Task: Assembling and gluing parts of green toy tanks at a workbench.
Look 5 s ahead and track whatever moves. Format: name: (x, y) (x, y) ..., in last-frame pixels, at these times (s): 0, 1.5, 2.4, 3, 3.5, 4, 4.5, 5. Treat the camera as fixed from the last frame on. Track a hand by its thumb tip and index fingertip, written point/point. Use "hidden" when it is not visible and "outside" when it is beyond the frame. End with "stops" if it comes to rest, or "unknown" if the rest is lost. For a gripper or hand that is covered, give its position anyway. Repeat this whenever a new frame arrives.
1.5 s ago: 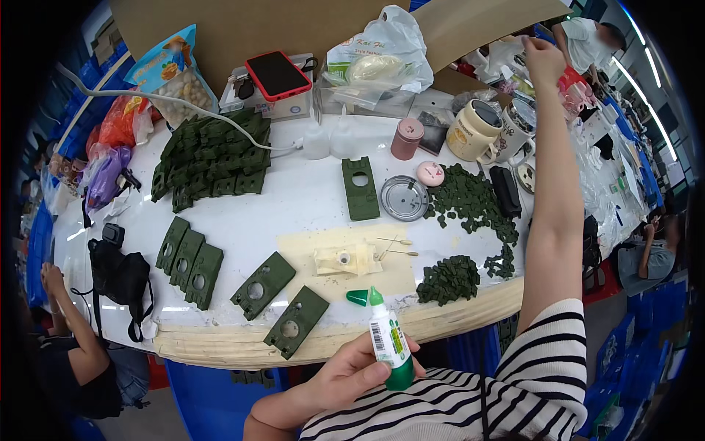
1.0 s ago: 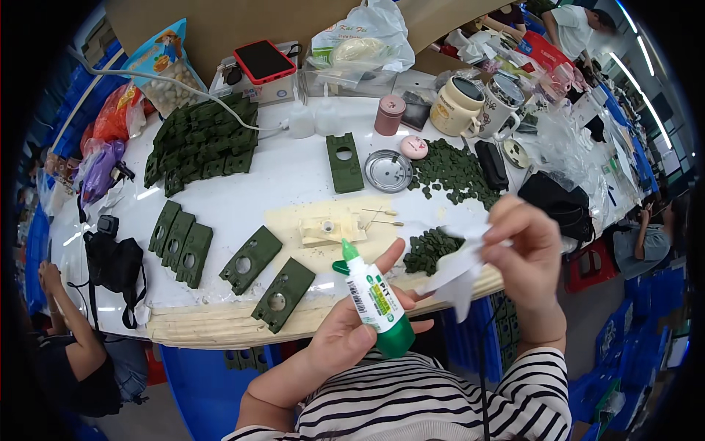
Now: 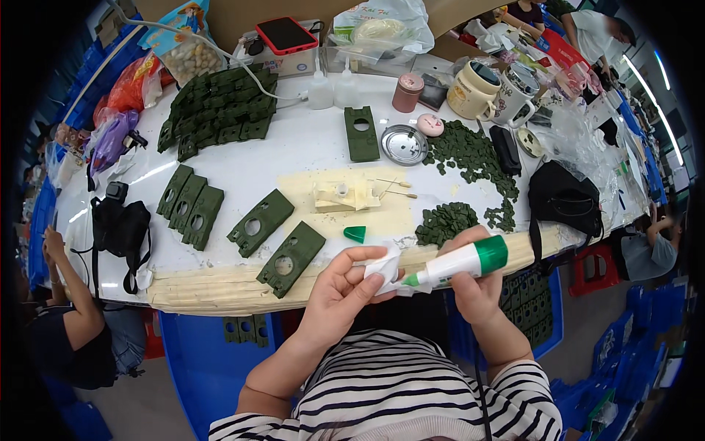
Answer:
white and green glue bottle: (460, 262) (485, 261) (499, 215) (492, 216) (481, 216) (474, 219) (474, 222) (431, 210)
white tissue: (386, 271) (402, 240) (389, 249) stops
left hand: (374, 272)/(384, 254) (407, 267)/(407, 262) (243, 228)/(237, 226) (212, 225)/(181, 189) (242, 67)/(228, 63) (273, 83)/(237, 80) (248, 113)/(226, 100) (248, 119)/(232, 114)
right hand: (446, 276)/(452, 245) (479, 274)/(481, 246) (513, 211)/(493, 205) (502, 215)/(484, 209) (494, 216)/(472, 209) (483, 218)/(469, 209) (480, 219)/(468, 212) (429, 216)/(422, 202)

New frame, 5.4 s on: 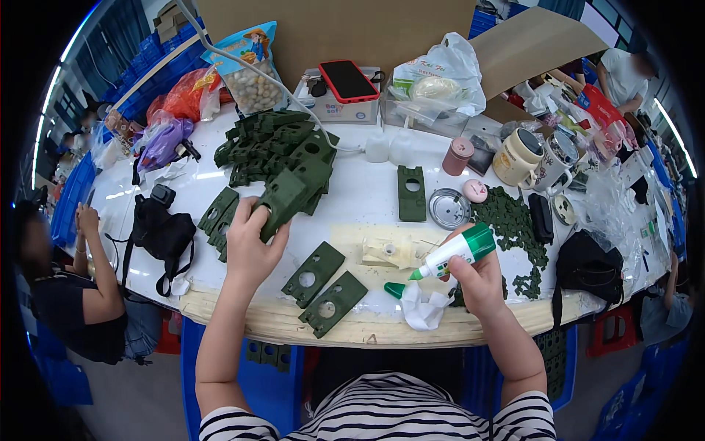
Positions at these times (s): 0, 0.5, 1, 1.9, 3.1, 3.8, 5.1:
white and green glue bottle: (455, 251) (449, 256) (458, 247) (503, 225) (488, 235) (487, 235) (483, 237)
green toy tank hull: (282, 201) (297, 211) (302, 211) (405, 264) (399, 246) stops
green toy tank hull: (311, 168) (325, 195) (329, 212) stops
left hand: (284, 223)/(271, 217) (291, 233)/(281, 224) (305, 234)/(286, 201) (408, 296)/(403, 247) (404, 278)/(393, 218) (402, 278)/(399, 223) (403, 280)/(400, 225)
right hand: (449, 262)/(446, 242) (442, 266)/(439, 247) (453, 253)/(448, 239) (521, 235)/(487, 214) (471, 247)/(478, 215) (469, 246)/(477, 219) (463, 251)/(473, 222)

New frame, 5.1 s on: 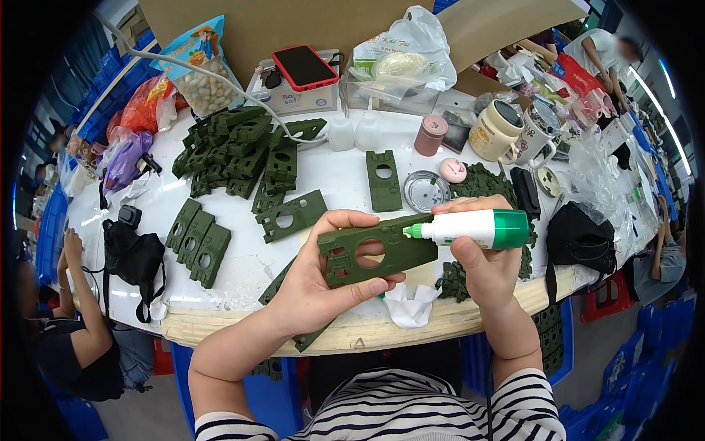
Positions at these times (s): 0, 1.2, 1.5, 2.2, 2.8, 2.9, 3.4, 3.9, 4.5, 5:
white and green glue bottle: (469, 228) (468, 229) (468, 229) (468, 231) (488, 235) (489, 233) (457, 241) stops
green toy tank hull: (378, 249) hidden hidden (377, 249) (371, 266) (388, 278) (394, 290) stops
right hand: (447, 246)/(456, 212) (446, 245)/(450, 214) (446, 246)/(450, 216) (447, 247)/(453, 213) (493, 256)/(469, 220) (485, 257)/(468, 216) (436, 262)/(438, 225) (428, 265)/(433, 229) stops

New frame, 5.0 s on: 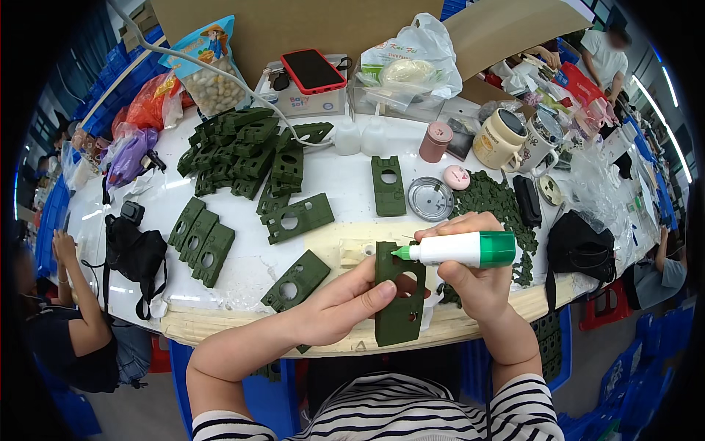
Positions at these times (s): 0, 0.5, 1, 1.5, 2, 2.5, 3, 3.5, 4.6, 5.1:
white and green glue bottle: (459, 249) (459, 252) (457, 253) (481, 241) (490, 229) (486, 231) stops
left hand: (391, 283)/(414, 261) (389, 282)/(415, 260) (390, 281)/(416, 261) (385, 278)/(411, 250) (385, 286)/(411, 251) (385, 286)/(409, 248) (385, 285)/(410, 250) (384, 285)/(409, 252) (385, 287)/(410, 250) (387, 282)/(410, 244)
right hand: (433, 269)/(436, 238) (434, 274)/(437, 239) (430, 275)/(434, 239) (473, 255)/(462, 226) (476, 238)/(464, 221) (473, 243)/(463, 223) (472, 244)/(462, 224) (471, 241)/(463, 225) (473, 242)/(464, 225) (475, 246)/(464, 228)

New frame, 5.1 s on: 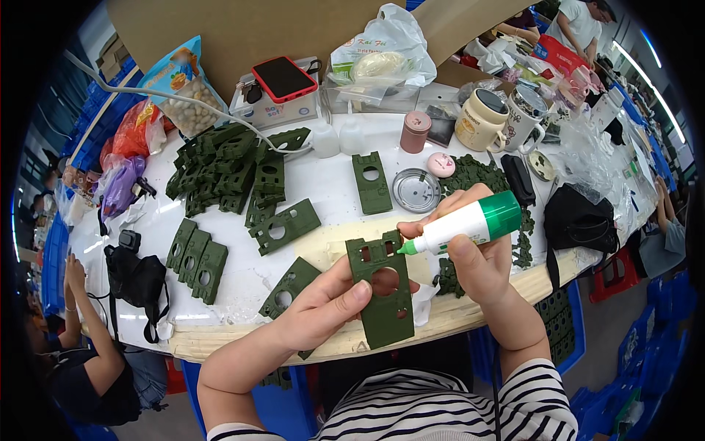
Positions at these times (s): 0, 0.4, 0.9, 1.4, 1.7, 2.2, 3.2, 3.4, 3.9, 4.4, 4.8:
white and green glue bottle: (464, 225) (463, 226) (462, 228) (463, 228) (490, 203) (410, 311) (411, 295) stops
green toy tank hull: (382, 289) (381, 289) (382, 289) (383, 289) (365, 285) (324, 251) (361, 323) (360, 303) (369, 273) (379, 271) (378, 266)
left hand: (370, 283)/(395, 241) (369, 282)/(394, 240) (369, 282)/(394, 240) (369, 281)/(393, 241) (336, 269)/(381, 242) (275, 215)/(349, 232) (361, 300)/(381, 318) (319, 256)/(372, 278) (374, 304)/(384, 239) (376, 291)/(390, 236) (376, 285)/(385, 229)
right hand: (456, 237)/(446, 218) (450, 243)/(445, 218) (448, 244)/(445, 218) (449, 244)/(446, 219) (499, 210)/(471, 189) (419, 309)/(401, 297) (416, 333)/(405, 282) (407, 323)/(424, 273) (468, 211)/(470, 205) (480, 187)/(484, 184) (477, 188)/(477, 180)

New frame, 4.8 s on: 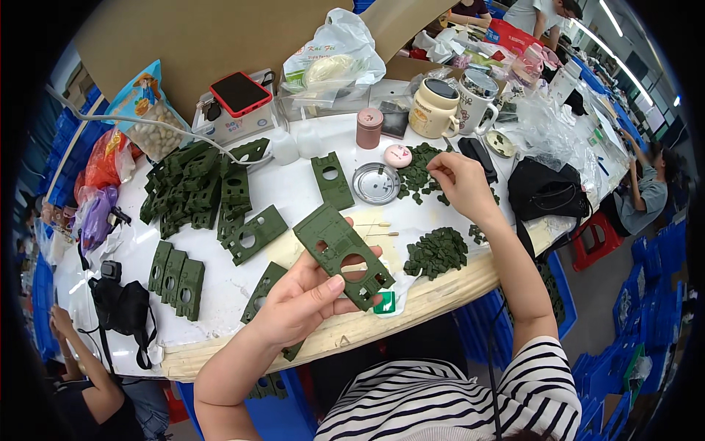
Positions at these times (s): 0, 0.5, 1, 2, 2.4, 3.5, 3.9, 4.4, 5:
green toy tank hull: (343, 257) (345, 258) (340, 233) (320, 237) (330, 243) (336, 253) (337, 254) stops
small green plastic part: (430, 172) (382, 197) (379, 204) (374, 218) (385, 206) (366, 225) (365, 228) stops
left hand: (342, 275)/(346, 222) (300, 247)/(357, 253) (332, 284)/(321, 212) (333, 269)/(305, 215) (341, 277)/(316, 221) (348, 284)/(322, 231) (350, 288)/(331, 236) (351, 289)/(331, 238) (354, 292)/(332, 241)
right hand: (435, 172)/(434, 165) (394, 194)/(387, 189) (383, 215)/(375, 211) (383, 223)/(369, 203) (395, 213)/(386, 202) (373, 233)/(375, 226) stops

